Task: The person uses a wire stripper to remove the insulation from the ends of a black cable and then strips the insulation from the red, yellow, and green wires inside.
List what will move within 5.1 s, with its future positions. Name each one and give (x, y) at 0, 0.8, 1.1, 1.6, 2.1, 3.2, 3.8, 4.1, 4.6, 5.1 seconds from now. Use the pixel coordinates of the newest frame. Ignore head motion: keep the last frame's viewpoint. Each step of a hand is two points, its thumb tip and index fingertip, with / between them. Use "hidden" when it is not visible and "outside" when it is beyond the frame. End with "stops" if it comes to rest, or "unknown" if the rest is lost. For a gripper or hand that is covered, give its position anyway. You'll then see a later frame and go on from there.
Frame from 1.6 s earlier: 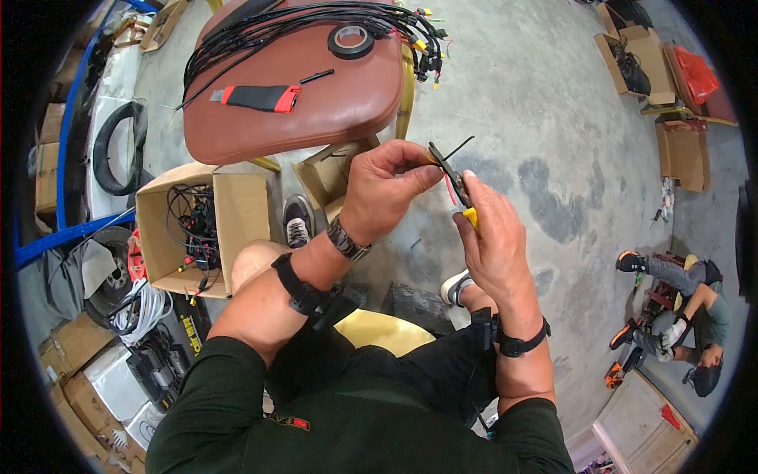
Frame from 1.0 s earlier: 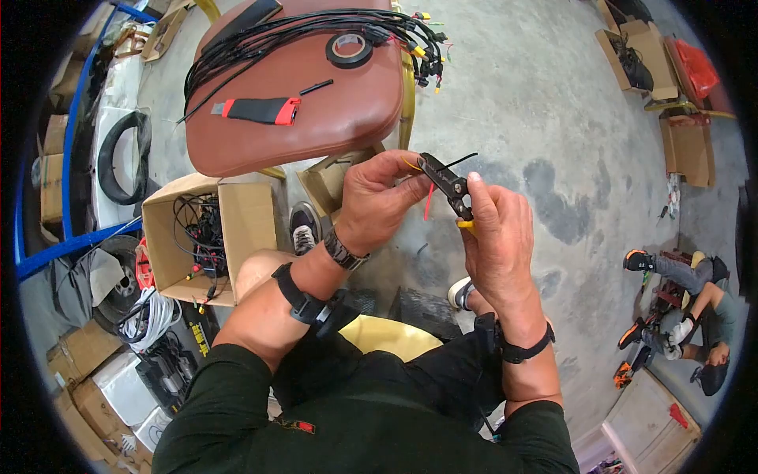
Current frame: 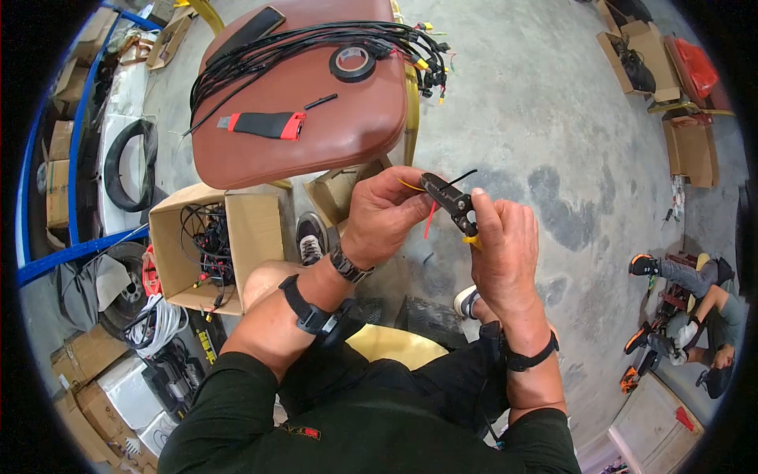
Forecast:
yellow-handled wire stripper: (462, 212) (468, 223) (464, 219) (457, 220) (453, 218) (467, 243) (465, 252) (463, 245) (473, 216) (465, 202)
black cable with exposed coloured wires: (428, 196) (446, 203) (441, 208) (432, 194) (431, 186) (443, 262) (442, 266) (436, 234) (433, 205) (427, 182)
left hand: (432, 198)/(437, 181) (452, 213)/(452, 204) (453, 217)/(452, 206) (440, 198)/(442, 193) (437, 194)/(441, 186) (439, 269)/(443, 262) (432, 266)/(433, 264) (428, 237)/(426, 237) (435, 210)/(432, 202) (429, 187)/(426, 175)
right hand: (483, 228)/(476, 191) (456, 236)/(459, 212) (458, 227)/(454, 210) (440, 246)/(450, 190) (440, 258)/(446, 201) (485, 224)/(477, 214) (491, 232)/(486, 225) (486, 249)/(490, 243) (504, 219)/(499, 206) (474, 244)/(491, 202)

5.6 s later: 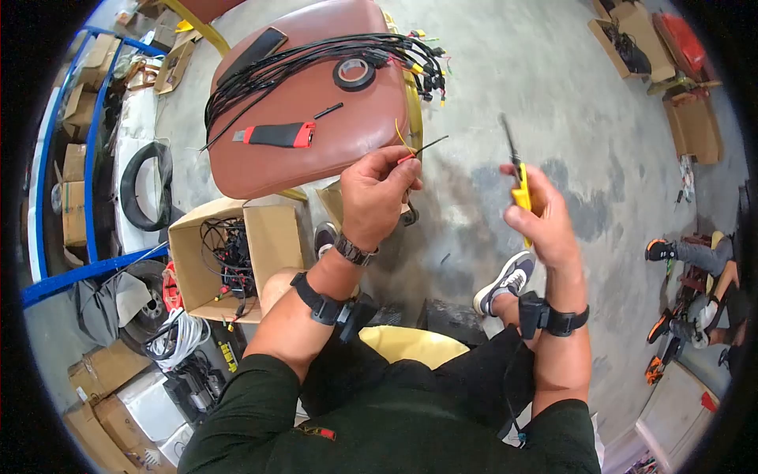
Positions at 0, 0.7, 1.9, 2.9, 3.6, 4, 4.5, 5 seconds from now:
yellow-handled wire stripper: (520, 180) (450, 212) (458, 213) (456, 209) (455, 212) (454, 213) (447, 216) (444, 214)
black cable with exposed coloured wires: (410, 155) (417, 166) (433, 184) (430, 194) (419, 191) stops
left hand: (415, 164)/(414, 155) (422, 171)/(421, 164) (439, 188)/(436, 185) (436, 197)/(434, 183) (426, 198)/(429, 177) (424, 203)/(425, 177) (424, 204)/(421, 184) (426, 199)/(416, 187)
right hand: (504, 214)/(505, 171) (436, 236)/(431, 204) (442, 239)/(442, 208) (458, 235)/(478, 170) (446, 251)/(474, 172) (444, 251)/(477, 168) (434, 260)/(470, 179) (437, 249)/(466, 178)

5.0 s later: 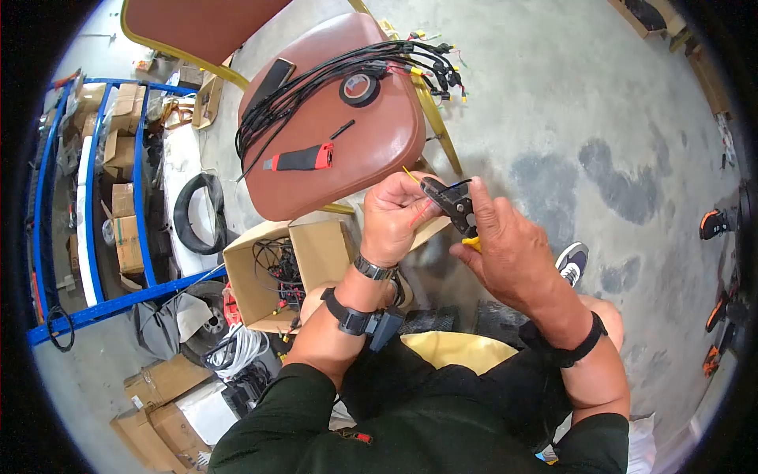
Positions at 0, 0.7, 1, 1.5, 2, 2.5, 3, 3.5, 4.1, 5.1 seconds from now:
yellow-handled wire stripper: (462, 217) (472, 212) (471, 209) (470, 214) (466, 215) (480, 234) (475, 223) (470, 212) (476, 216) (479, 216)
black cable with exposed coloured wires: (426, 199) (441, 194) (440, 194) (440, 193) (441, 189) (453, 193) (446, 184) (435, 183) (445, 190) (447, 196)
left hand: (439, 204)/(426, 193) (446, 197)/(443, 189) (443, 200)/(443, 189) (443, 198)/(444, 191) (440, 194)/(438, 187) (448, 202)/(450, 195) (447, 188)/(449, 182) (429, 183)/(441, 190) (443, 192)/(450, 194) (469, 206)/(455, 201)
right hand: (461, 254)/(477, 177) (472, 242)/(484, 181) (484, 231)/(482, 177) (474, 239)/(478, 183) (459, 242)/(471, 191) (464, 272)/(479, 216) (455, 258)/(474, 210) (457, 247)/(466, 193) (458, 243)/(462, 208) (463, 246)/(466, 218)

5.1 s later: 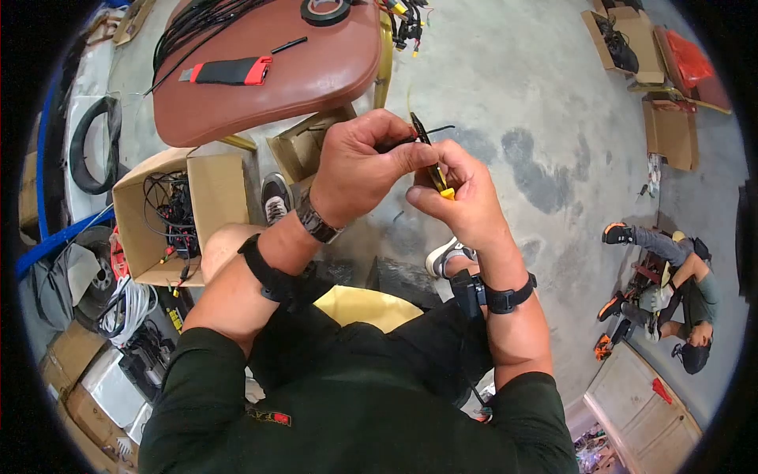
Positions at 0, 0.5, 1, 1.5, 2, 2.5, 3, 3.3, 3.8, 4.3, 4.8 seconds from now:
yellow-handled wire stripper: (435, 169) (433, 163) (433, 165) (436, 186) (448, 211) (450, 236) (439, 250) (447, 252) (479, 217) (371, 186) (355, 169)
black cable with exposed coloured wires: (409, 140) (401, 139) (401, 137) (409, 152) (425, 176) (415, 192) (417, 227) (416, 243) (401, 218) (381, 285) (354, 287)
left hand: (432, 156)/(415, 148) (429, 152)/(405, 146) (429, 150)/(399, 150) (435, 166)/(414, 168) (437, 194)/(417, 187) (424, 205)/(414, 202) (419, 242)/(417, 235) (418, 259)/(411, 248) (407, 238)/(398, 230) (383, 305)/(377, 299) (348, 307)/(345, 298)
right hand: (411, 197)/(418, 169) (410, 193)/(415, 164) (410, 193)/(413, 161) (438, 163)/(419, 149) (431, 187)/(433, 168) (434, 203)/(427, 189) (440, 241)/(432, 230) (440, 265)/(431, 248) (490, 175)/(466, 179) (346, 150)/(336, 154) (317, 130)/(328, 121)

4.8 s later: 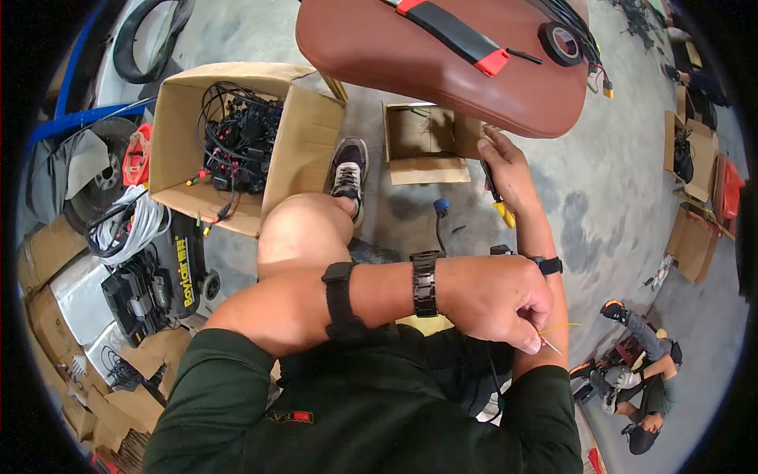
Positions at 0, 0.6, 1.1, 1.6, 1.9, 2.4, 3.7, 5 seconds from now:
yellow-handled wire stripper: (495, 193) (573, 234) (581, 257) (602, 257) (600, 222) (625, 235) (640, 248) (599, 244)
black cable with exposed coloured wires: (537, 331) (562, 261) (575, 264) (600, 261) (599, 218) (619, 236) (607, 237) (601, 219)
left hand: (529, 347)/(519, 336) (564, 279)/(555, 274) (582, 274)/(574, 270) (602, 273)/(599, 265) (606, 224)/(601, 219) (617, 241)/(625, 232) (604, 247)/(605, 240) (601, 226)/(599, 219)
right hand: (481, 140)/(481, 131) (590, 183)/(567, 176) (619, 221)/(602, 204) (640, 237)/(623, 212) (588, 242)/(598, 200) (620, 245)/(616, 224) (637, 252)/(632, 238) (593, 263)/(596, 234)

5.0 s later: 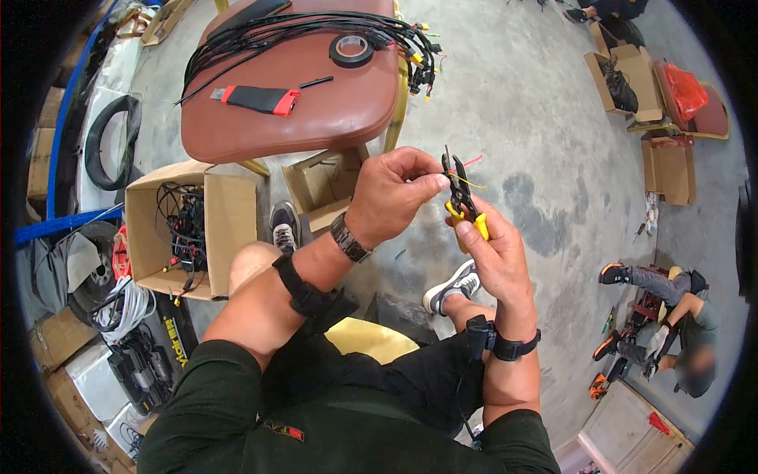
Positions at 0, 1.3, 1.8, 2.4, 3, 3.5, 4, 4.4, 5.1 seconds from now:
yellow-handled wire stripper: (463, 203) (461, 205) (461, 202) (461, 202) (441, 196) (447, 200) (454, 204) (459, 205) (466, 202)
black cable with exposed coloured wires: (439, 175) (438, 176) (436, 176) (436, 177) (417, 163) (414, 171) (414, 180) (410, 184) (421, 202)
left hand: (441, 183)/(439, 177) (439, 184)/(436, 179) (439, 183)/(436, 178) (443, 187)/(440, 171) (419, 162)/(427, 154) (418, 170)/(431, 171) (422, 182)/(432, 186) (417, 188)/(429, 189) (426, 204)/(434, 206)
right hand: (460, 225)/(460, 195) (455, 228)/(459, 197) (457, 226)/(461, 195) (458, 217)/(463, 187) (435, 229)/(463, 169) (445, 232)/(470, 171) (457, 232)/(474, 177) (465, 230)/(476, 182) (484, 210)/(480, 184)

